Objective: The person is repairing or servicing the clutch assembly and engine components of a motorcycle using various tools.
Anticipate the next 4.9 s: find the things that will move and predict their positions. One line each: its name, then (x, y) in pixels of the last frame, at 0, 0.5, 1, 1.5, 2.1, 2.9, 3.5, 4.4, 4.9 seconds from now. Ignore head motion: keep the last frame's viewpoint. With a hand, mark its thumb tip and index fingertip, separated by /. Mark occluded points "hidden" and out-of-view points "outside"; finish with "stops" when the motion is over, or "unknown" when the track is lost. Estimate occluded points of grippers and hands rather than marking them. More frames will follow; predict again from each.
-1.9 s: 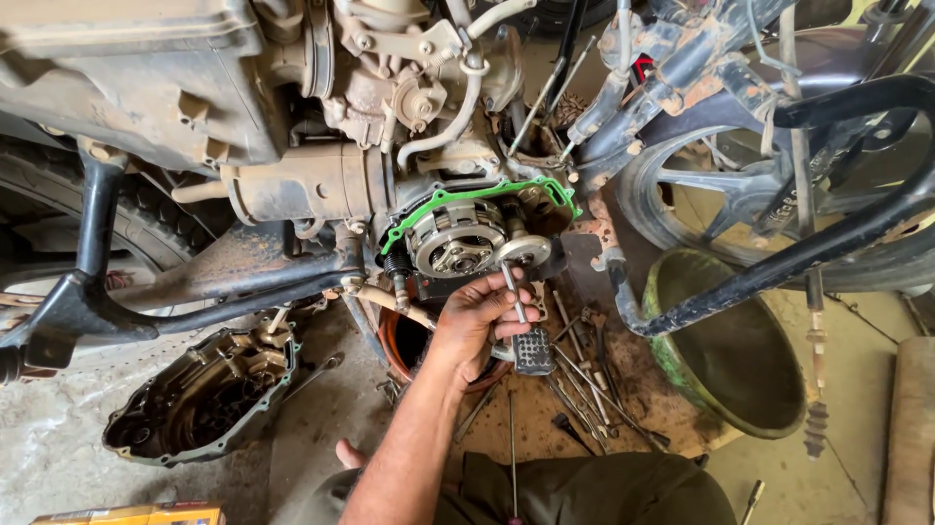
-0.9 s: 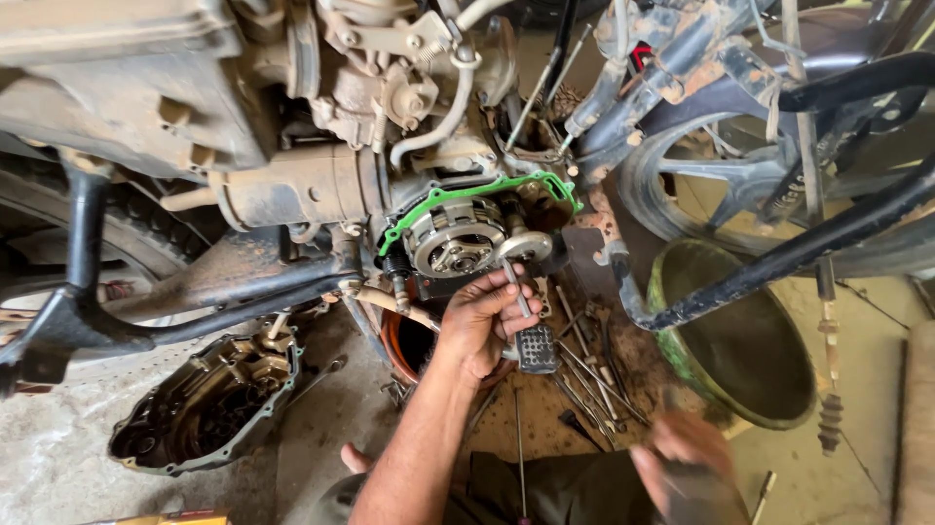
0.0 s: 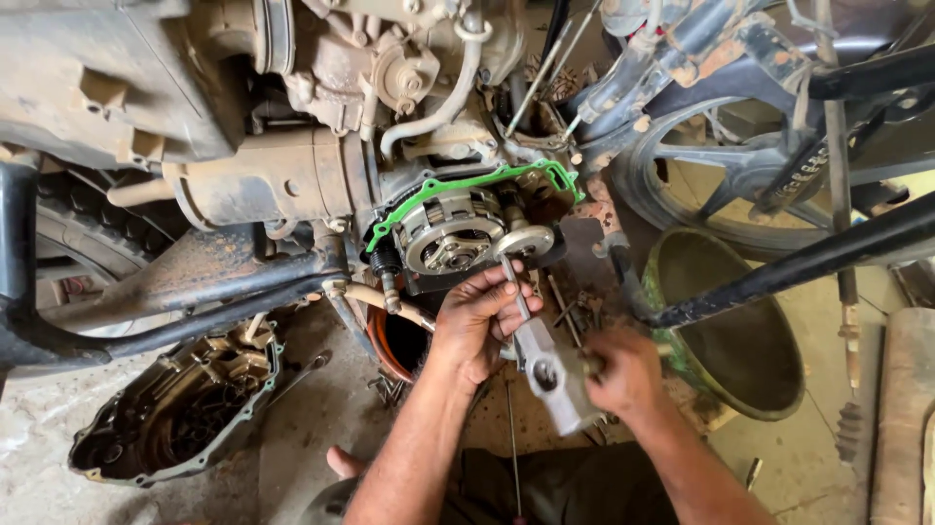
short steel driver bit: (516, 287) (518, 282) (513, 291) (516, 289) (515, 285) (508, 282) (481, 265) stops
heavy wooden-handled club hammer: (552, 378) (603, 443) (602, 479) (543, 380) (578, 445) (751, 502) outside outside hidden
long T-wrench with black handle: hidden hidden hidden hidden hidden hidden (704, 480) (709, 496) (711, 427)
left hand: (513, 285)/(519, 268) (513, 286)/(520, 270) (510, 284)/(517, 269) (511, 284)/(519, 271) (510, 282)/(517, 268) (497, 259)/(514, 254) (492, 370)/(481, 361) (469, 423)/(469, 393) (500, 438)/(486, 408)
right hand: (582, 356)/(590, 371) (591, 377)/(609, 381) (582, 375)/(608, 393) (578, 368)/(589, 371) (586, 366)/(598, 380) outside outside (651, 425)/(663, 424) (708, 458)/(709, 460)

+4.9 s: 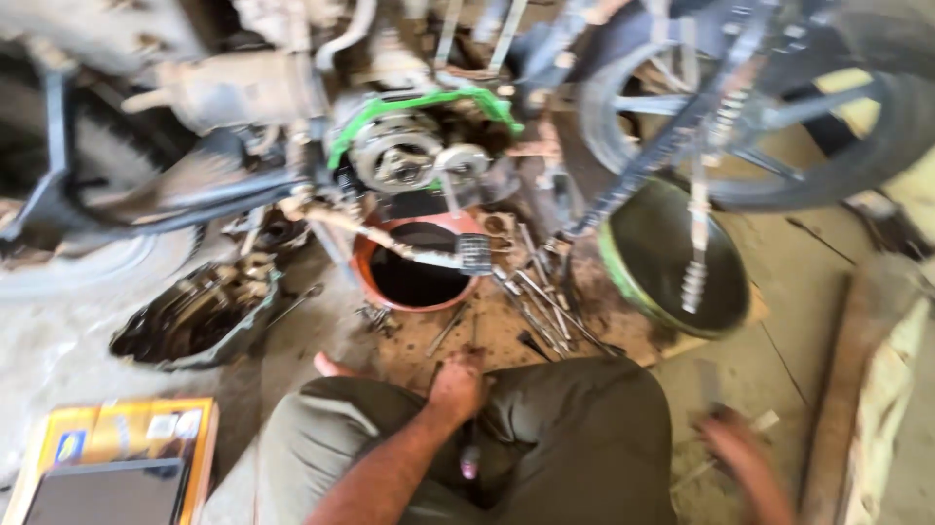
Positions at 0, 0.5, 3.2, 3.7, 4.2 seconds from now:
long T-wrench with black handle: (711, 394) (586, 375) hidden hidden hidden
left hand: (489, 380)/(477, 353) (523, 292)/(500, 248) (474, 280)/(437, 241) (540, 348)/(529, 332) (436, 204)/(463, 212)
right hand: (703, 419)/(704, 422) (648, 498)/(644, 490) unknown

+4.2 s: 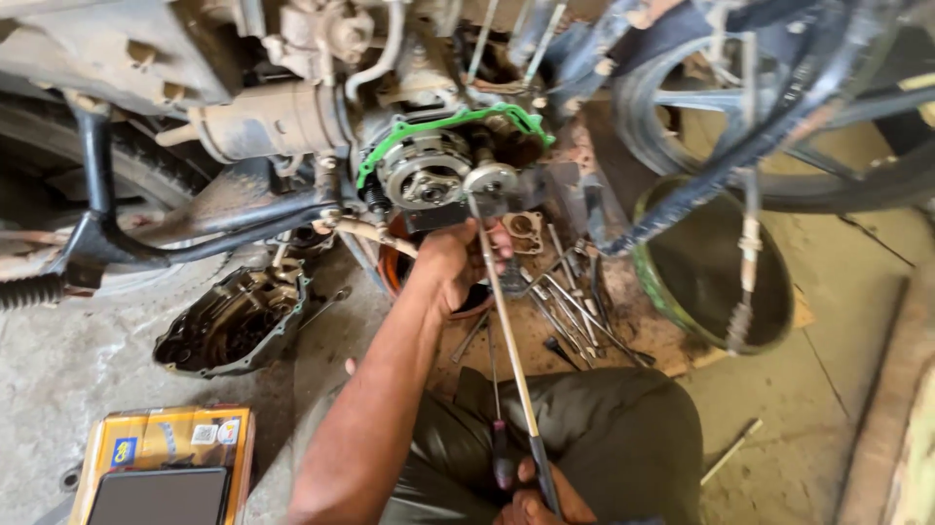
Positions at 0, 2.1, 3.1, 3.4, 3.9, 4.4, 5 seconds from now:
heavy wooden-handled club hammer: hidden hidden (543, 353) (539, 344) (520, 302) (532, 323) (534, 358)
left hand: (465, 217)/(493, 226) (483, 211)/(500, 219) stops

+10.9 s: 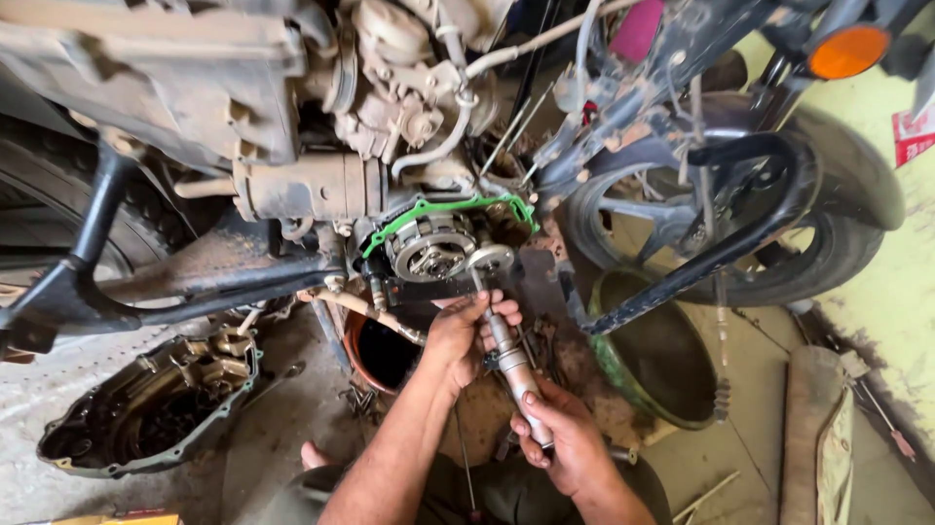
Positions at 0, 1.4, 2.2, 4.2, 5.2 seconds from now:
short steel driver bit: (479, 286) (477, 287) (477, 289) (481, 265) (485, 286)
cylindrical metal impact driver: (520, 382) (512, 360) (511, 380) (518, 354) (520, 371)
small steel-handled hammer: (611, 452) (611, 452) (590, 446) hidden (617, 417)
left hand: (483, 293)/(501, 296) (526, 334)/(526, 354) (529, 346)/(518, 349) (525, 335)/(521, 330) (475, 322)/(516, 329)
right hand: (532, 394)/(516, 385) (546, 397)/(573, 341) (543, 443)/(548, 444) unknown

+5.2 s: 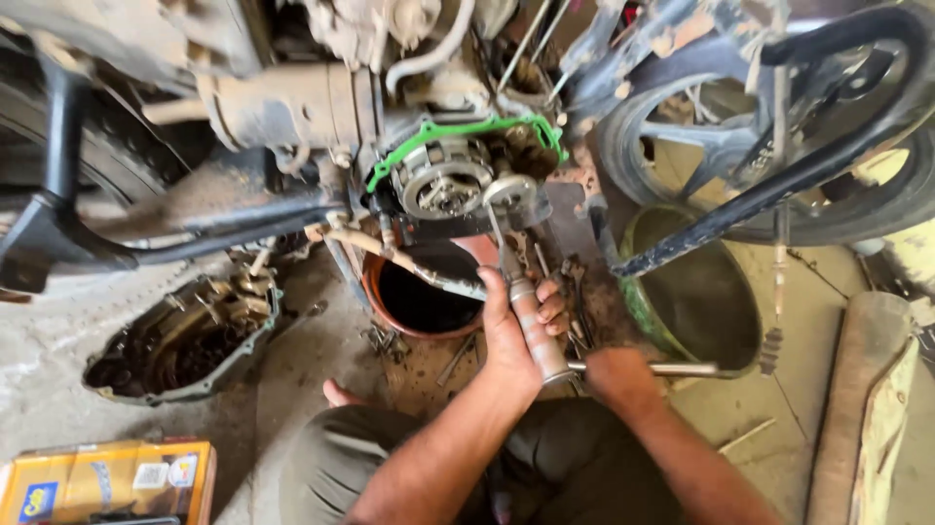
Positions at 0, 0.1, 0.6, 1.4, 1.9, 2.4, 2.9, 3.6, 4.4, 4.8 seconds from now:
cylindrical metal impact driver: (532, 324) (535, 329) (548, 338) (535, 316) (528, 310) (519, 309) (602, 435) hidden hidden hidden
small steel-handled hammer: (643, 369) (627, 379) stops
left hand: (482, 268)/(530, 277) (495, 266)/(530, 281) (508, 261)/(541, 279) (496, 228)/(514, 230) (497, 220)/(514, 222) (496, 219)/(500, 226) (488, 217)/(508, 214) (482, 218)/(502, 214) (499, 218)/(511, 222) (492, 225)/(503, 234)
right hand: (593, 372)/(598, 376) (575, 376)/(578, 378) (582, 364)/(535, 377) (563, 324)/(532, 324) (520, 349)/(544, 294) (524, 348)/(552, 292) (621, 460)/(616, 413) (582, 313)/(545, 316) (521, 247)/(501, 253) (501, 252)/(493, 258)

